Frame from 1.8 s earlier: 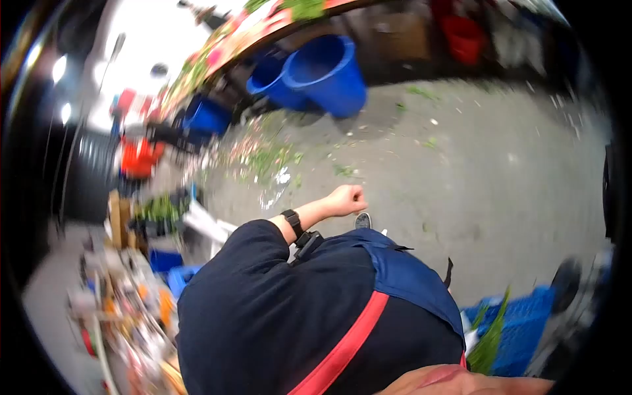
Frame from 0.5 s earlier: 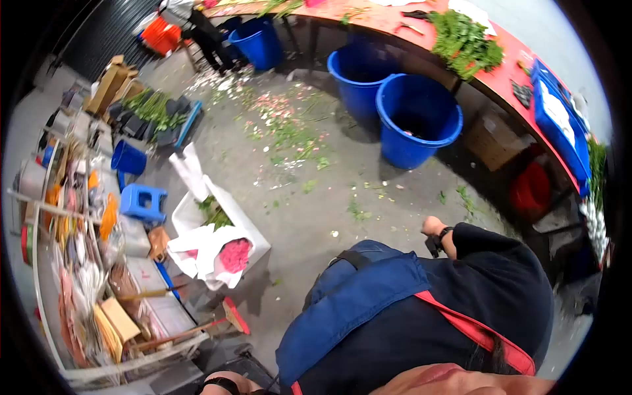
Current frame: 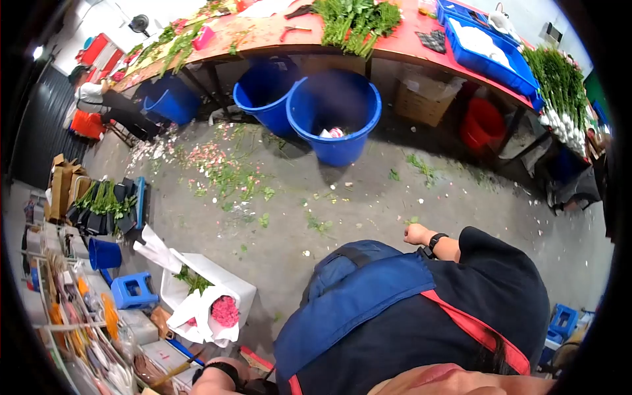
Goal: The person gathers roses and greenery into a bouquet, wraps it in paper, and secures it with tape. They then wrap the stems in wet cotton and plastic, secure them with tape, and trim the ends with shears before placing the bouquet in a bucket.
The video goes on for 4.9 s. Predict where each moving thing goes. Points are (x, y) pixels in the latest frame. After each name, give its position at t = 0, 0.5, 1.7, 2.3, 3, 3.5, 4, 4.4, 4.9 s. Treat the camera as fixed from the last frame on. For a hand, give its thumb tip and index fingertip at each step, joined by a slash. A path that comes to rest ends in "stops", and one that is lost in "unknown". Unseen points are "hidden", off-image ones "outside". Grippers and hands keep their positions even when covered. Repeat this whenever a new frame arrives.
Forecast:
bouquet of pale roses and greenery: (383, 22) (383, 22) (383, 22) (400, 22) (407, 6) (470, 57) (488, 61) (495, 64) (505, 71)
white wet cotton sheet: hidden hidden hidden hidden hidden hidden hidden (516, 72) (517, 58)

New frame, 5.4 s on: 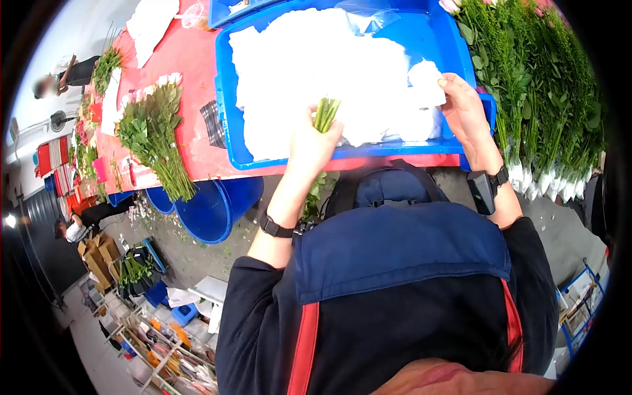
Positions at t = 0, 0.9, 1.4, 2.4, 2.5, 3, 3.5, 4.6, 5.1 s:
bouquet of pale roses and greenery: (316, 193) (315, 201) (310, 200) (270, 210) (271, 212) (286, 204) (285, 208) (254, 245) (303, 217)
white wet cotton sheet: (423, 84) (332, 114) (327, 114) (260, 110) (259, 113) (291, 112) (286, 114) (291, 141) hidden
clear plastic stem bag: hidden hidden hidden hidden hidden hidden hidden (300, 135) (273, 181)
left hand: (340, 118)/(330, 121) (327, 127)/(342, 134) (312, 125)/(330, 134) (251, 124)/(277, 120) (251, 126)/(278, 122) (283, 124)/(292, 121) (276, 125)/(288, 128) (295, 160)/(293, 159) (270, 183)/(271, 181)
right hand: (440, 81)/(435, 78) (330, 127)/(324, 105) (311, 127)/(305, 123) (329, 90)/(332, 88) (324, 100)/(327, 92) (300, 110)/(297, 110) (312, 110)/(319, 109) (300, 126)/(305, 128) (306, 219)/(305, 213)

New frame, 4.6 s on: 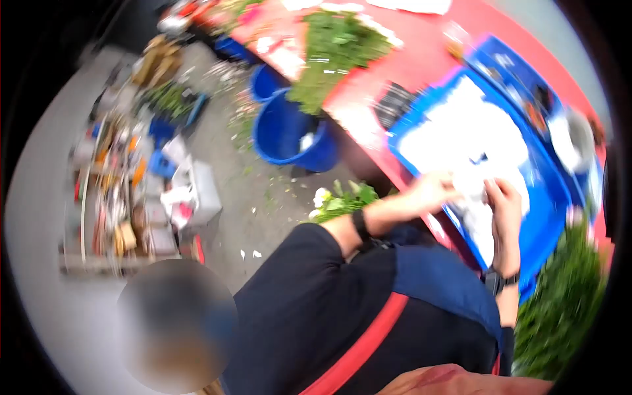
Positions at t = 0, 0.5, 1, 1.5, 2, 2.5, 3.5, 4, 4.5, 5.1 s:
bouquet of pale roses and greenery: (355, 200) (412, 208) (378, 230) (373, 237) (377, 252) (399, 270) (392, 242) (348, 229) (356, 242) (495, 226)
clear plastic stem bag: (479, 188) (449, 189) (411, 192) (420, 217) (472, 300) (481, 344) (478, 324) (452, 337) (467, 317) (498, 394)
left hand: (461, 194)/(455, 191) (453, 188)/(445, 187) (389, 208)/(394, 209) (400, 231)/(415, 214) (452, 303)/(449, 292) (464, 334)/(462, 326) (459, 315)/(458, 310) (419, 332)/(417, 325) (438, 299)/(435, 290) (461, 373)/(478, 378)
right hand: (486, 184)/(484, 188) (421, 229)/(422, 225) (372, 234)/(375, 230) (416, 235)/(414, 235) (446, 315)/(447, 311) (482, 345)/(481, 343) (456, 347)/(450, 350) (454, 323)/(455, 304) (446, 318)/(438, 318) (449, 363)/(454, 362)

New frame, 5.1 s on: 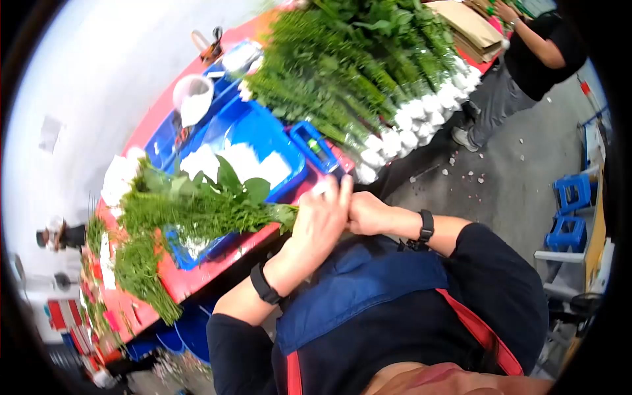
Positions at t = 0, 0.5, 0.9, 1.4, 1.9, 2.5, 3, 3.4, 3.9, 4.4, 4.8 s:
bouquet of pale roses and greenery: (207, 202) (432, 15) (376, 34) hidden hidden hidden hidden hidden hidden hidden hidden
bouquet of pink roses and greenery: hidden hidden hidden (135, 294) (128, 286) (109, 298) (123, 307) (157, 284) (176, 251) (173, 235) (172, 237)
clear plastic stem bag: (406, 116) (473, 62) hidden hidden hidden hidden hidden hidden hidden hidden hidden
white wet cotton sheet: hidden hidden hidden hidden hidden hidden hidden hidden (225, 187) (231, 157) (224, 167)
left hand: (335, 209)/(343, 180) (329, 208)/(332, 184) (296, 252)/(285, 231) (180, 295)/(182, 295) (148, 287)/(149, 293) (118, 292)/(124, 294) (185, 325)/(178, 326) (221, 271)/(220, 273) (212, 219)/(213, 221) (202, 212)/(201, 216) (205, 212)/(205, 213)
right hand: (340, 223)/(342, 215) (464, 67)/(468, 65) (448, 74)/(447, 62) (367, 95)/(370, 83) (235, 193)/(228, 185) (164, 267)/(158, 262) (189, 294)/(191, 286) (214, 263)/(212, 256) (217, 198)/(219, 199) (236, 149)/(231, 151) (228, 165)/(226, 161)

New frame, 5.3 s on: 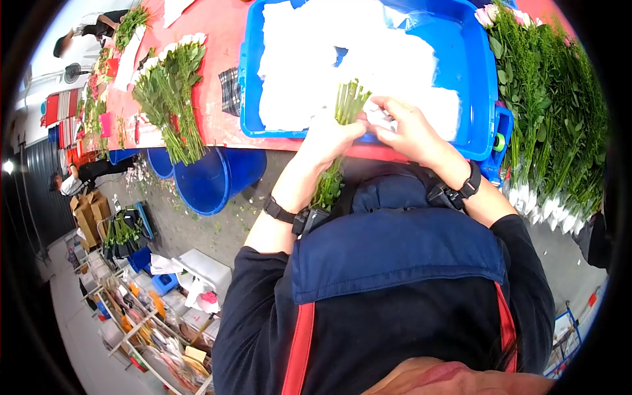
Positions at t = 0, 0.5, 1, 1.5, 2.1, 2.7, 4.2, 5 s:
bouquet of pink roses and greenery: (330, 184) (320, 195) (339, 187) (334, 185) (328, 188) (322, 189) (307, 161) (322, 133)
white wet cotton sheet: (373, 104) (349, 110) (367, 97) (361, 95) (345, 102) hidden hidden hidden
white wet cotton sheet: hidden hidden hidden hidden (421, 86) (365, 92) (330, 81) (351, 73)
left hand: (367, 121)/(365, 120) (371, 130)/(371, 124) (355, 105)/(370, 121) (347, 102)/(363, 122) (336, 110)/(347, 123) (354, 121)/(358, 130) (317, 89)/(329, 98) (338, 79)/(349, 91)
right hand: (376, 120)/(374, 97) (374, 128)/(361, 106) (379, 100)/(356, 77) (405, 83)/(399, 71) (431, 64)/(425, 55) (365, 84)/(358, 71) (397, 64)/(400, 63) (379, 64)/(379, 68)

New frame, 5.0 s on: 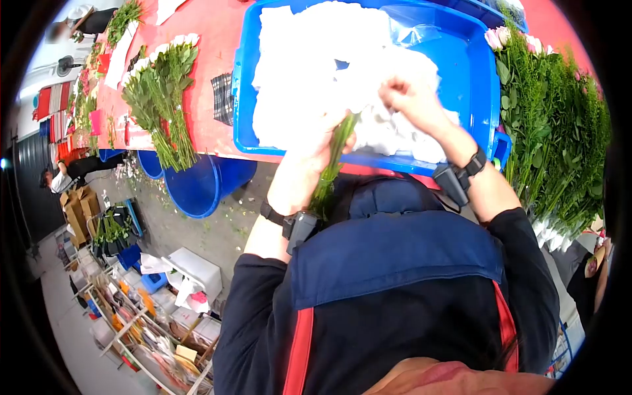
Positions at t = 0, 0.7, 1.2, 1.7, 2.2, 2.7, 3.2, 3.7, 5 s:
bouquet of pink roses and greenery: (326, 188) (340, 186) (332, 187) (326, 200) (328, 209) (341, 206) (302, 204) (277, 202) (205, 220)
white wet cotton sheet: (354, 99) (367, 101) (339, 97) (327, 104) hidden hidden hidden hidden hidden
white wet cotton sheet: hidden hidden (415, 84) (445, 44) (339, 112) (357, 109) (309, 110) (280, 121) (260, 134)
clear plastic stem bag: hidden hidden hidden hidden hidden hidden hidden (395, 29) (257, 150)
left hand: (340, 105)/(350, 117) (352, 103)/(357, 114) (330, 107)/(340, 118) (318, 114)/(329, 122) (324, 124)/(340, 131) (347, 125)/(359, 133) (308, 120)/(314, 123) (278, 129)/(287, 127) (265, 145)/(256, 137)
right hand: (384, 90)/(383, 93) (385, 102)/(383, 103) (422, 71)/(414, 72) (455, 49)/(450, 32) (346, 123)/(339, 86) (342, 119)/(333, 101) (382, 38)/(382, 35) (388, 39)/(391, 35) (256, 164)/(257, 160)

